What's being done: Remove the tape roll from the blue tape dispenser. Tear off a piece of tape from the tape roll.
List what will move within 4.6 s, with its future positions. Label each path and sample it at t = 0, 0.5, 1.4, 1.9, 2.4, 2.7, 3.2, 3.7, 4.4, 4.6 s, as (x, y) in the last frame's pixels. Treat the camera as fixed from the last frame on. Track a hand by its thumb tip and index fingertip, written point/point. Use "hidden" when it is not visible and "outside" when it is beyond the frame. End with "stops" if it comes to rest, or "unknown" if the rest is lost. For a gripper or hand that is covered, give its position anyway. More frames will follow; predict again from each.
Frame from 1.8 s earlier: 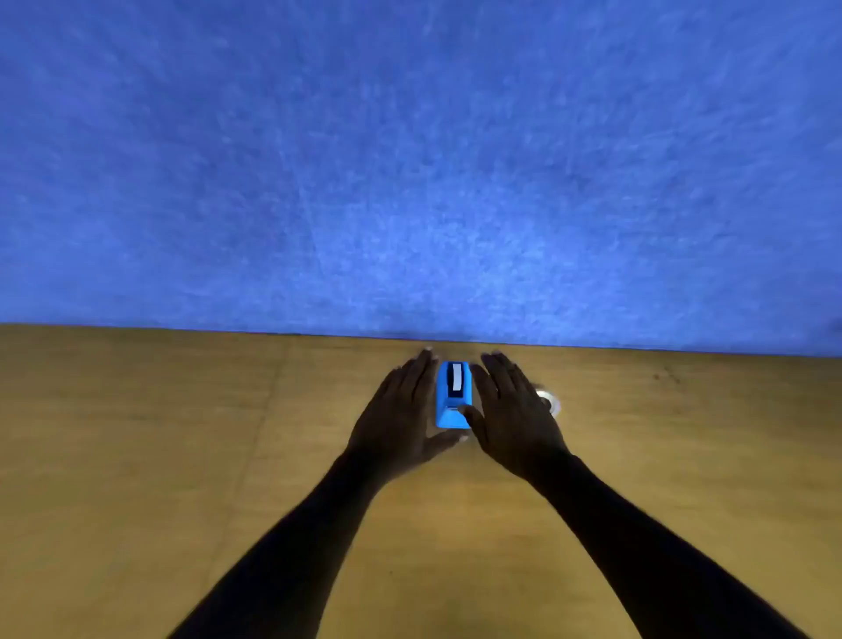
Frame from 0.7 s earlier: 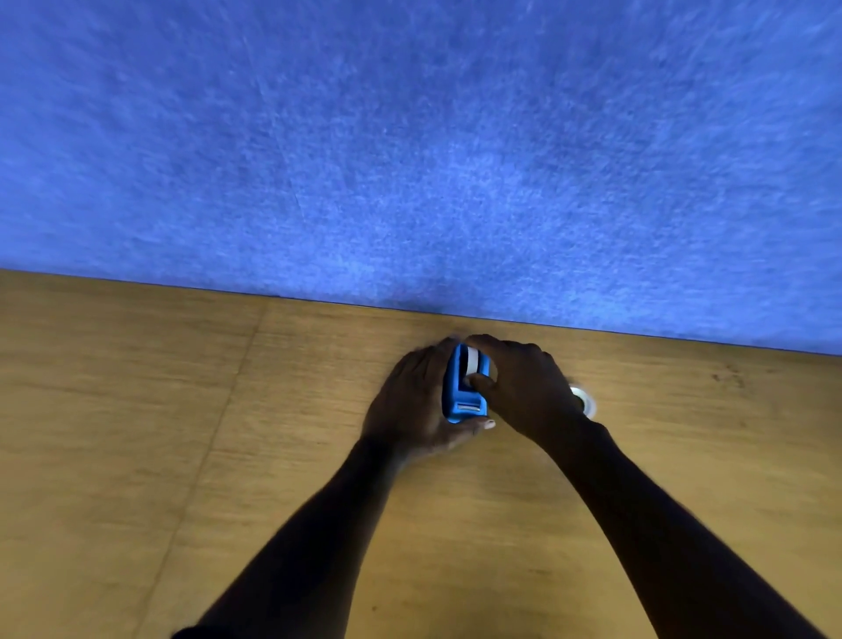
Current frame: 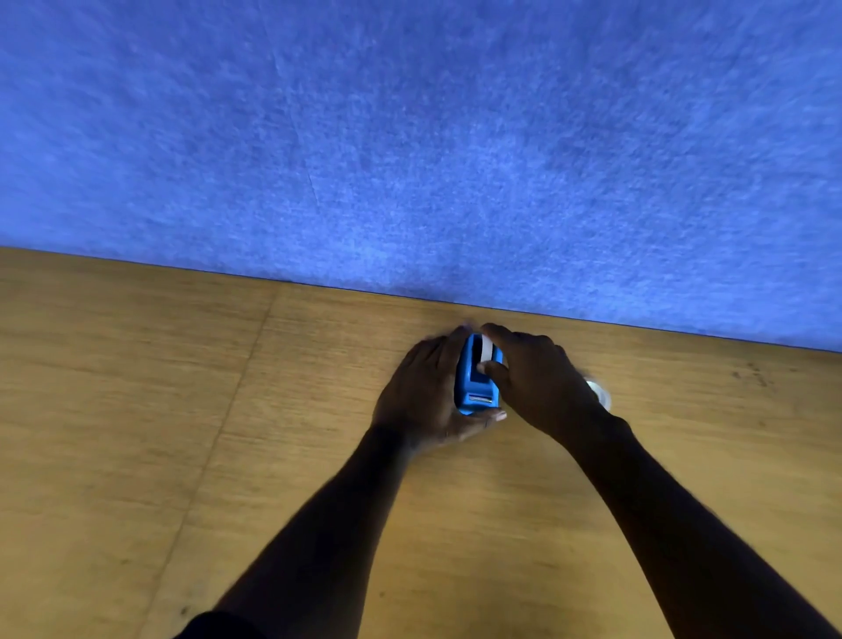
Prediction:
small white tape roll: (485, 349) (496, 345) (691, 286) outside hidden hidden hidden hidden outside outside
black tape spindle: (478, 352) (487, 344) (642, 288) outside outside outside outside outside outside outside
left hand: (504, 413)/(465, 321) (510, 415)/(466, 322) (638, 269)/(682, 280) outside unknown
right hand: (476, 360)/(474, 321) (487, 358)/(490, 320) (686, 314)/(655, 255) outside unknown

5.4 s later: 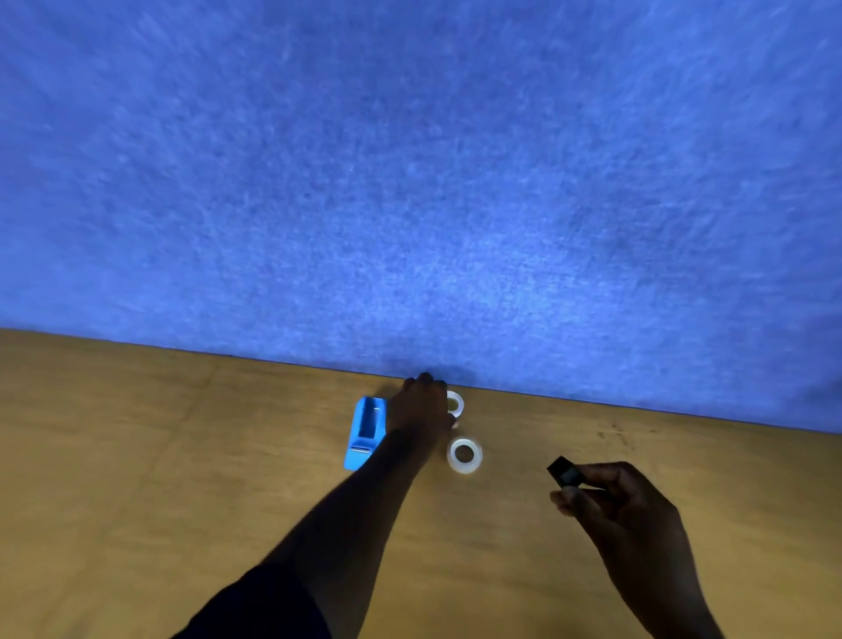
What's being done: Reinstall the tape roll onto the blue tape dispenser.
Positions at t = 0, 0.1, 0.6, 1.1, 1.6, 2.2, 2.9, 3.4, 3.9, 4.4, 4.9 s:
translucent white tape roll: (464, 455) (464, 455) (464, 455) (464, 455) (464, 455) (464, 444) (441, 341) (400, 316) (387, 354) (376, 402) (373, 407)
black tape spindle: (564, 472) (566, 475) (558, 463) (501, 420) (443, 406) (420, 414) (426, 344) (405, 320) (374, 355) (366, 402) (366, 404)
left hand: (452, 414)/(439, 386) (449, 413)/(436, 384) (445, 413)/(434, 392) (477, 400)/(482, 381) (447, 408)/(453, 391) (423, 417)/(428, 397) (426, 339)/(444, 332) (392, 301)/(415, 291) (361, 347)/(375, 336) (343, 429)/(329, 389) (372, 468)/(352, 380)
right hand: (558, 498)/(567, 482) (562, 501)/(569, 485) (555, 488)/(561, 476) (499, 440)/(502, 426) (472, 444)/(485, 406) (454, 453)/(469, 444) (427, 362)/(438, 333) (393, 349)/(405, 298) (390, 355)/(382, 337) (365, 421)/(362, 406) (371, 424)/(367, 391)

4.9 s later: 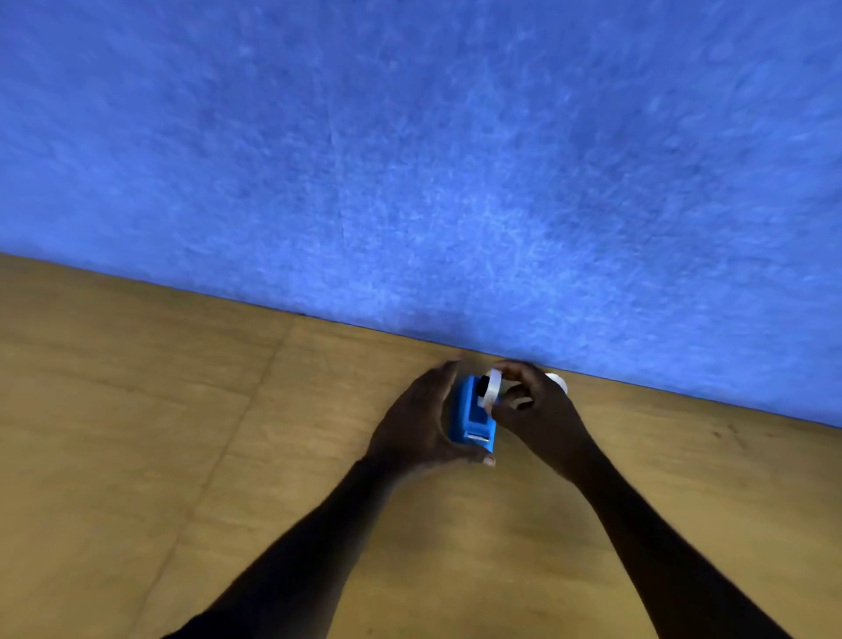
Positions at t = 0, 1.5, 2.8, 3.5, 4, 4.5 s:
left hand: (494, 458)/(457, 356) (491, 452)/(464, 364) (486, 430)/(463, 365) (484, 402)/(473, 366) (485, 409)/(478, 367) (484, 402)/(478, 370)
right hand: (486, 408)/(488, 372) (480, 417)/(484, 378) (482, 390)/(488, 372) (492, 397)/(487, 385) (494, 388)/(492, 392) (495, 378)/(493, 382)

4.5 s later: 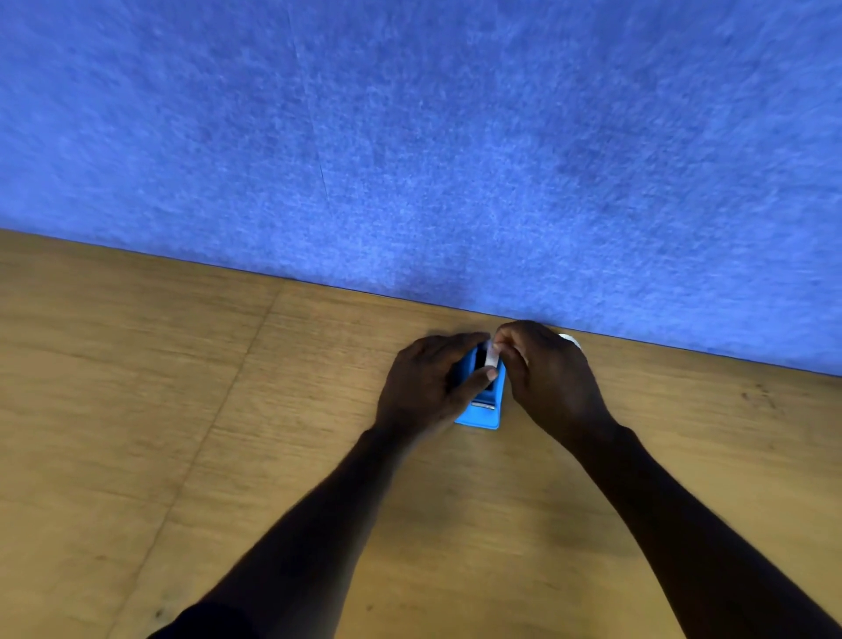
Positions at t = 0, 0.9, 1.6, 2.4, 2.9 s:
left hand: (490, 367)/(483, 334) (485, 359)/(482, 334) (484, 362)/(483, 332) (470, 355)/(470, 332) (470, 359)/(470, 333)
right hand: (501, 341)/(500, 345) (501, 333)/(501, 335) (509, 323)/(506, 328) (486, 418)/(486, 414) (478, 418)/(480, 413)

